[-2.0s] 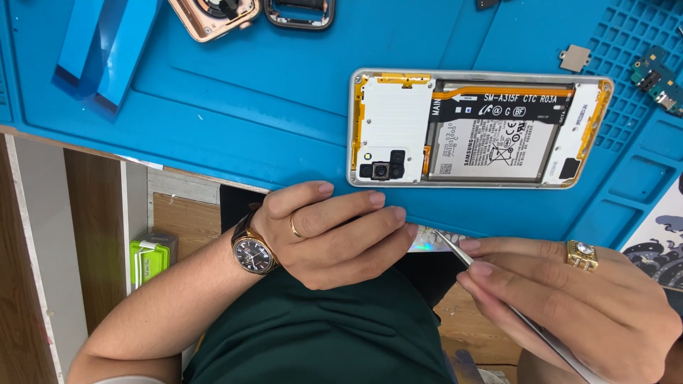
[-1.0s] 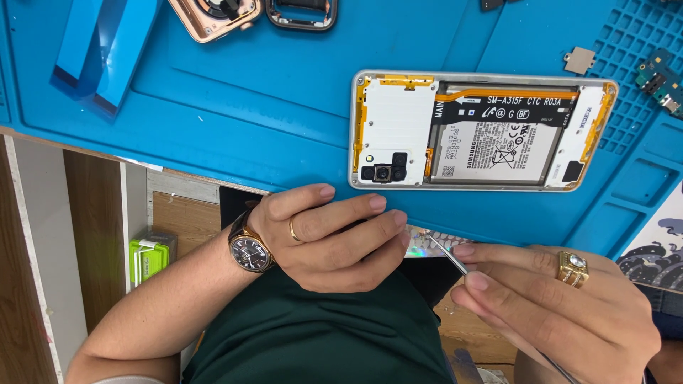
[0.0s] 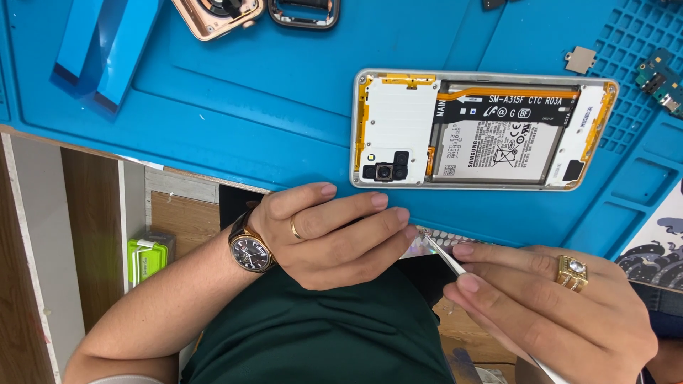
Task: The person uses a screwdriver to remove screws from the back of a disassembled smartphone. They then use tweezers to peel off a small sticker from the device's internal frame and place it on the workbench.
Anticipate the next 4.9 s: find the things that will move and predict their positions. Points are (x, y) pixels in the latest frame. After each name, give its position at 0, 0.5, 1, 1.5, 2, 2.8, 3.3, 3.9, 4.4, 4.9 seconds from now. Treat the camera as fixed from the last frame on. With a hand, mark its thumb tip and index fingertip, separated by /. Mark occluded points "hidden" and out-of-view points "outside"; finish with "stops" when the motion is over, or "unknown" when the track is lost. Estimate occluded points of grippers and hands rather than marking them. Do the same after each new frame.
metal tweezers: (502, 315) (501, 316) (502, 310) (503, 310) (504, 310) (525, 277) (540, 222) hidden hidden (536, 212)
holographic sticker sheet with white backing: (429, 244) (432, 244) (433, 242) (431, 243) (432, 243) (447, 237) stops
tiny round holographic sticker: hidden hidden hidden hidden hidden (454, 181) (462, 118) hidden hidden hidden
left hand: (399, 247)/(411, 234) (397, 251)/(412, 245) (408, 239)/(415, 235) (402, 240)/(417, 232) (403, 240)/(416, 234) (391, 321)/(382, 238) (423, 259)/(403, 90) (422, 205)/(390, 84) (422, 178)/(415, 58) (448, 212)/(434, 58)
right hand: (450, 314)/(459, 287) (456, 308)/(459, 286) (460, 308)/(461, 286) (462, 308)/(459, 283) (456, 312)/(459, 281) (494, 320)/(484, 245) (511, 274)/(501, 179) unknown

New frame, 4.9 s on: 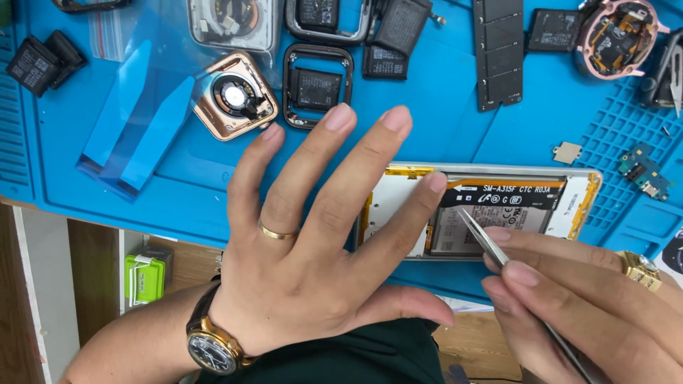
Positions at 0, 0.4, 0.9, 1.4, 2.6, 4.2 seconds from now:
metal tweezers: (530, 297) outside (628, 355) (669, 378) (673, 383) (629, 377)
holographic sticker sheet with white backing: (457, 305) (457, 305) (456, 307) (443, 324) (442, 302) (394, 316)
blue silicone repair mat: (352, 128) (352, 128) (352, 128) (352, 128) (357, 125) (337, 114)
left hand: (455, 332)/(441, 174) outside/(415, 267) (439, 346)/(445, 341) (411, 371)/(426, 366) (433, 323)/(416, 329) (385, 374)/(375, 367)
right hand: (486, 306)/(506, 257) (650, 380)/(627, 340) (552, 321)/(583, 302) (617, 340)/(614, 310) (640, 320)/(629, 317) (613, 323)/(606, 311)

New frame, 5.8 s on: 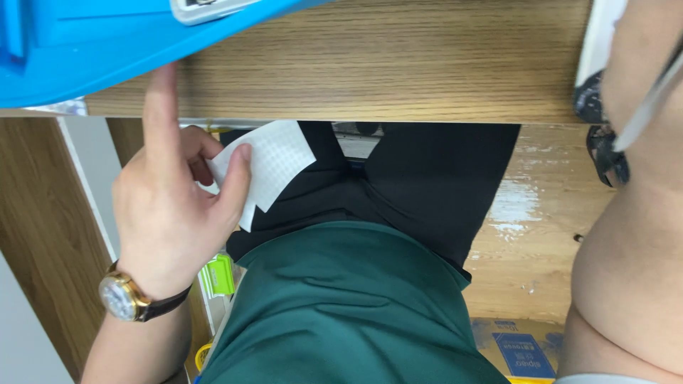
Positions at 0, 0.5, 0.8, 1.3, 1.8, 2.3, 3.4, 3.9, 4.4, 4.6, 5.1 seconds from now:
metal tweezers: hidden hidden hidden (564, 131) (426, 180) (382, 166) (377, 153) (460, 150) (502, 37) (454, 34) (437, 37)
holographic sticker sheet with white backing: (267, 165) (175, 170) hidden hidden hidden hidden hidden hidden hidden hidden hidden
small holographic sticker sheet: (59, 107) (44, 117) (244, 95) (305, 118) stops
tiny round holographic sticker: hidden hidden hidden hidden hidden hidden (267, 100) (334, 99) outside outside outside
left hand: (238, 150)/(163, 68) (161, 159)/(88, 104) (253, 163)/(269, 90) (294, 155)/(299, 151) (255, 139)/(280, 123) (247, 142)/(270, 126) (243, 139)/(286, 129) (251, 142)/(276, 127) (266, 158)/(286, 137) (269, 159)/(289, 138) (276, 164)/(293, 145)

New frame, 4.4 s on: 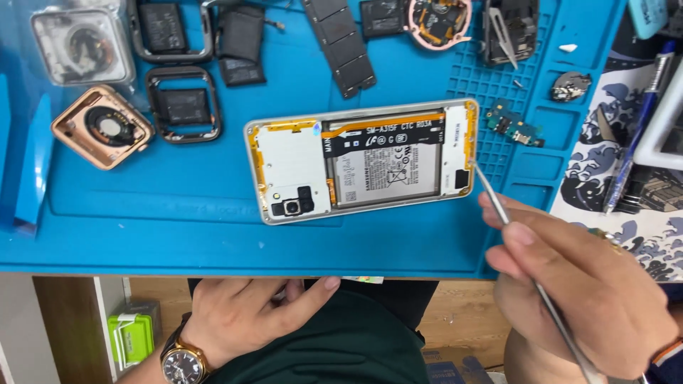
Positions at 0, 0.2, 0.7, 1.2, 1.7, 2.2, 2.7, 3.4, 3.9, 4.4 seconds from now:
metal tweezers: (537, 283) (513, 284) (496, 275) (495, 275) (494, 271) (558, 248) (559, 245) (520, 281) (515, 276) (576, 284)
tiny round holographic sticker: (473, 162) (457, 164) (452, 165) (449, 168) (443, 168) stops
left hand: (294, 284)/(330, 282) (297, 286)/(333, 284) (301, 287)/(333, 287) (299, 286)/(333, 287) (298, 285)/(331, 287) (301, 286)/(332, 288) (303, 285)/(332, 287) (426, 372)/(432, 242) (372, 267)/(436, 160) (425, 372)/(462, 311)
right hand: (495, 257)/(512, 224) (467, 239)/(480, 231) (453, 247)/(466, 228) (455, 247)/(469, 230) (456, 250)/(470, 227) (500, 220)/(518, 203) (511, 225)/(529, 205) (458, 237)/(476, 227) (453, 229)/(469, 215) (534, 271)/(544, 251)

